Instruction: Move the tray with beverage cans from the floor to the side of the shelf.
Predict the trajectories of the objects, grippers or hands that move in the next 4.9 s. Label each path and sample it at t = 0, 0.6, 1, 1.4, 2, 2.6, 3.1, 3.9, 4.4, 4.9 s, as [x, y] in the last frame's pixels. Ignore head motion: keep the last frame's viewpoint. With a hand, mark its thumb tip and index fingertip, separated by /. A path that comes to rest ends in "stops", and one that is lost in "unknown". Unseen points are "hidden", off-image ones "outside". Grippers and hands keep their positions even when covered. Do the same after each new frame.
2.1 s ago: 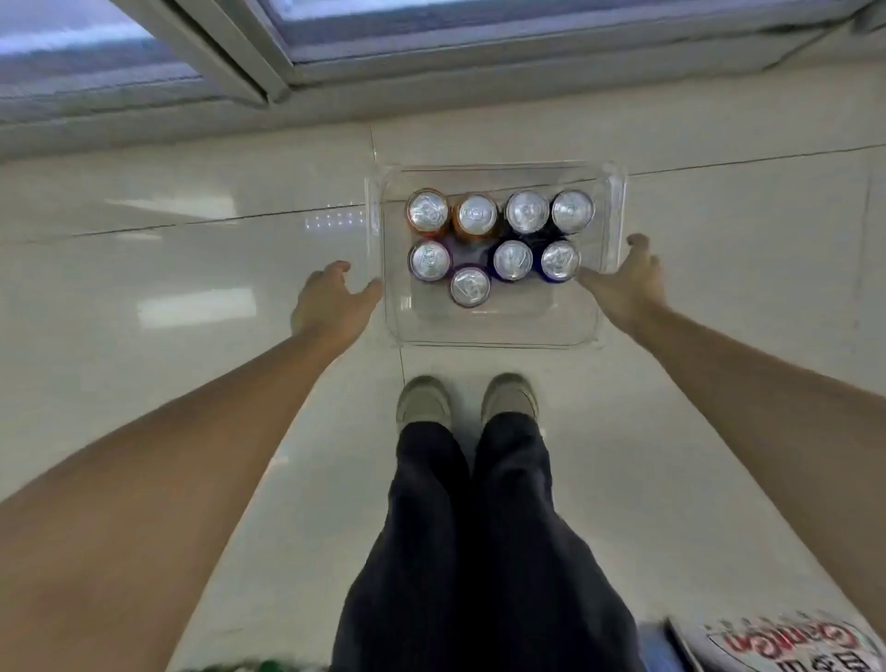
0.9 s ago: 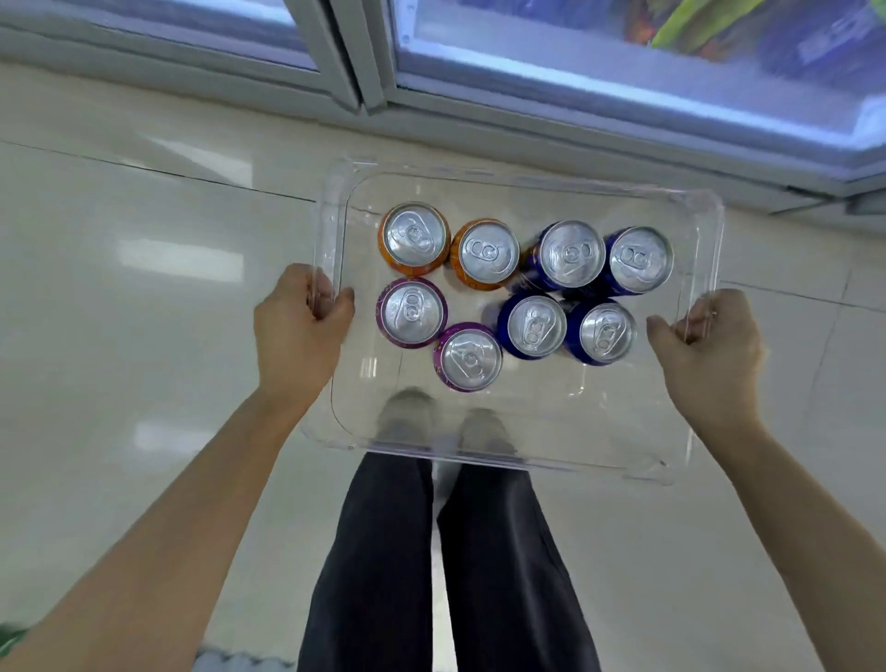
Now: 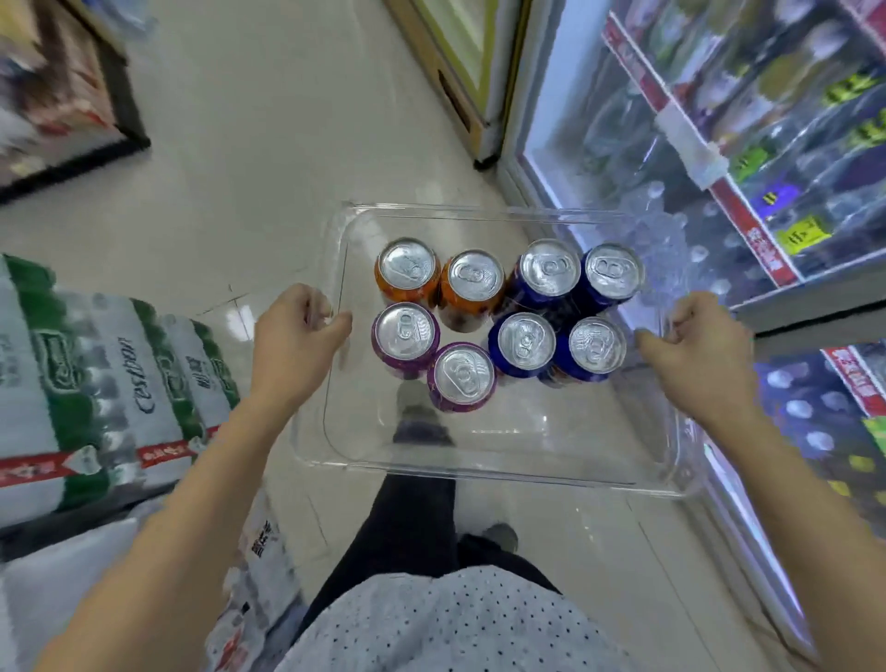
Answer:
clear plastic tray: [501, 346] outside outside outside outside outside outside outside outside outside
purple Mirinda can: [406, 339] outside outside outside outside outside outside outside outside outside
purple Mirinda can: [461, 377] [264, 6] outside outside outside outside outside outside outside outside
blue Pepsi can: [523, 345] outside outside outside outside outside outside outside outside outside
blue Pepsi can: [590, 351] outside outside outside outside outside outside outside outside outside
tall slim blue Pepsi can: [544, 276] outside outside outside outside outside outside outside outside outside
tall slim blue Pepsi can: [606, 278] outside outside outside outside outside outside outside outside outside
orange Mirinda can: [407, 272] outside outside outside outside outside outside outside outside outside
orange Mirinda can: [471, 287] outside outside outside outside outside outside outside outside outside
left hand: [335, 305]/[315, 313] outside outside outside outside outside outside outside outside outside
right hand: [631, 311]/[659, 315] outside outside outside outside outside outside outside outside outside

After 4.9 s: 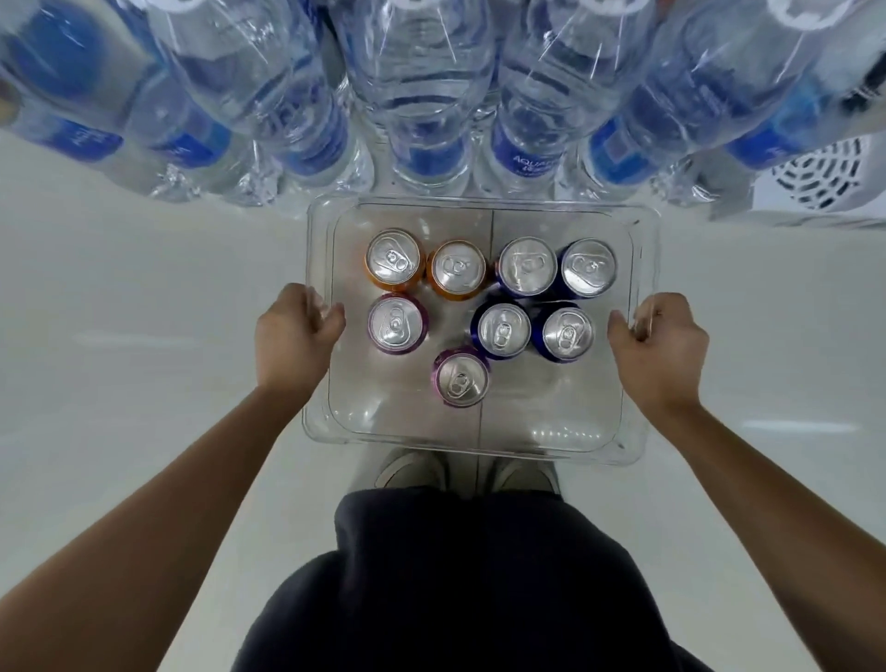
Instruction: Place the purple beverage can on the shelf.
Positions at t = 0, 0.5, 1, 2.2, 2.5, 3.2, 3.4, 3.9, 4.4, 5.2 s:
purple Mirinda can: [397, 323] [397, 305] [400, 305] hidden hidden hidden hidden hidden hidden hidden
orange Mirinda can: [395, 259] [399, 240] stops
orange Mirinda can: [457, 269] [461, 250] stops
left hand: [332, 308]/[317, 315] [344, 325]/[314, 279] [410, 343]/[376, 278] unknown
right hand: [621, 317]/[640, 321] [616, 314]/[657, 290] [455, 401]/[460, 324] unknown

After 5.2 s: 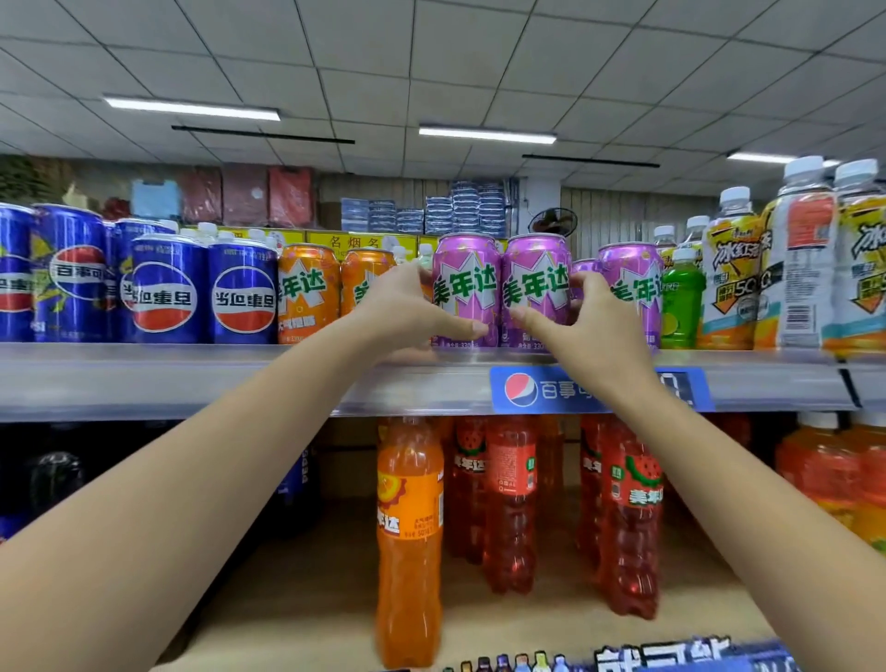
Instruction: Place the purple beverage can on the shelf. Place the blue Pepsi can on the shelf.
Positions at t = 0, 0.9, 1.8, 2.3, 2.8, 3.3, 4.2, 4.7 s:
purple Mirinda can: [467, 290] [484, 295] stops
purple Mirinda can: [537, 290] [555, 296] stops
left hand: [489, 328]/[454, 289] [483, 404]/[472, 383] unknown
right hand: [511, 308]/[563, 284] [563, 428]/[562, 421] unknown

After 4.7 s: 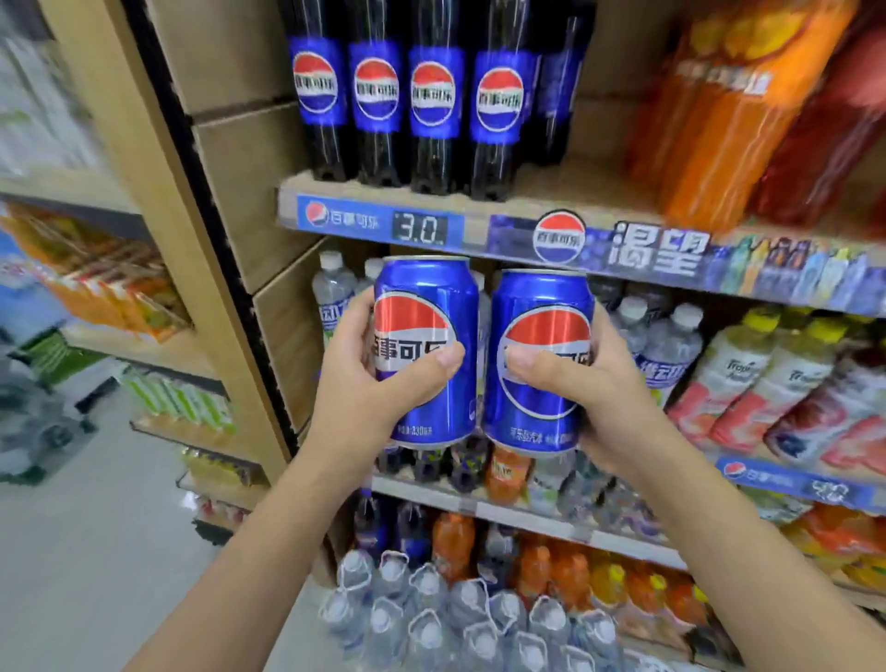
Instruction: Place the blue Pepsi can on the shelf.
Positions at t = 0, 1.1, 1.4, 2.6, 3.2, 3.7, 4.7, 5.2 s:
blue Pepsi can: [425, 351] outside outside outside outside stops
blue Pepsi can: [540, 360] outside outside outside outside stops
left hand: [447, 350]/[419, 293] outside outside outside [537, 171]/[533, 173] [482, 623]/[490, 606] outside outside
right hand: [504, 363]/[519, 294] outside outside outside [672, 181]/[673, 186] [556, 664]/[559, 645] outside outside

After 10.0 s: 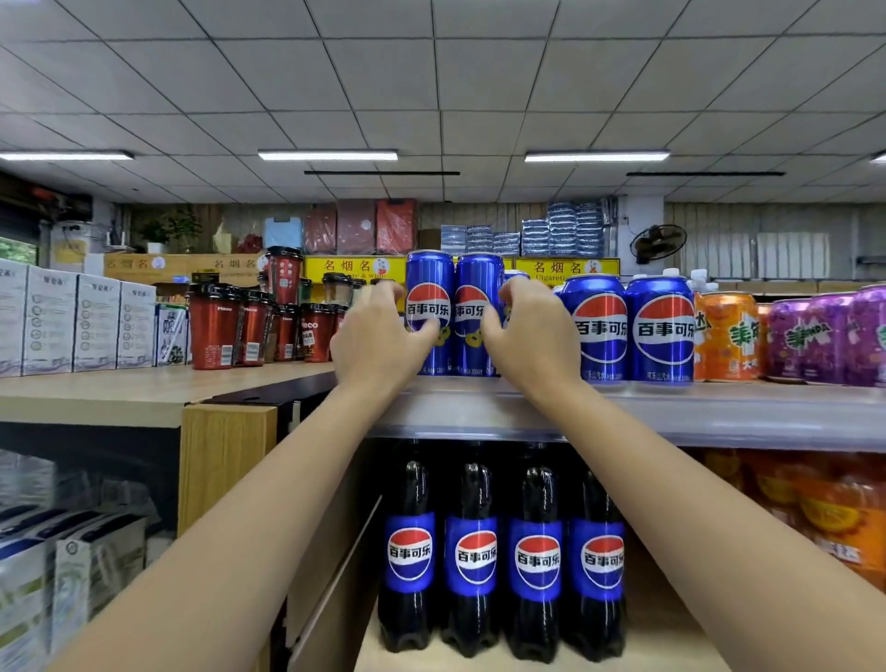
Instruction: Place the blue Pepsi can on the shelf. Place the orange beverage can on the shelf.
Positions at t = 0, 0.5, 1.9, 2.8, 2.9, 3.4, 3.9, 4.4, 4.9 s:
left hand: [437, 312]/[406, 295] outside unknown
right hand: [487, 307]/[501, 310] outside unknown

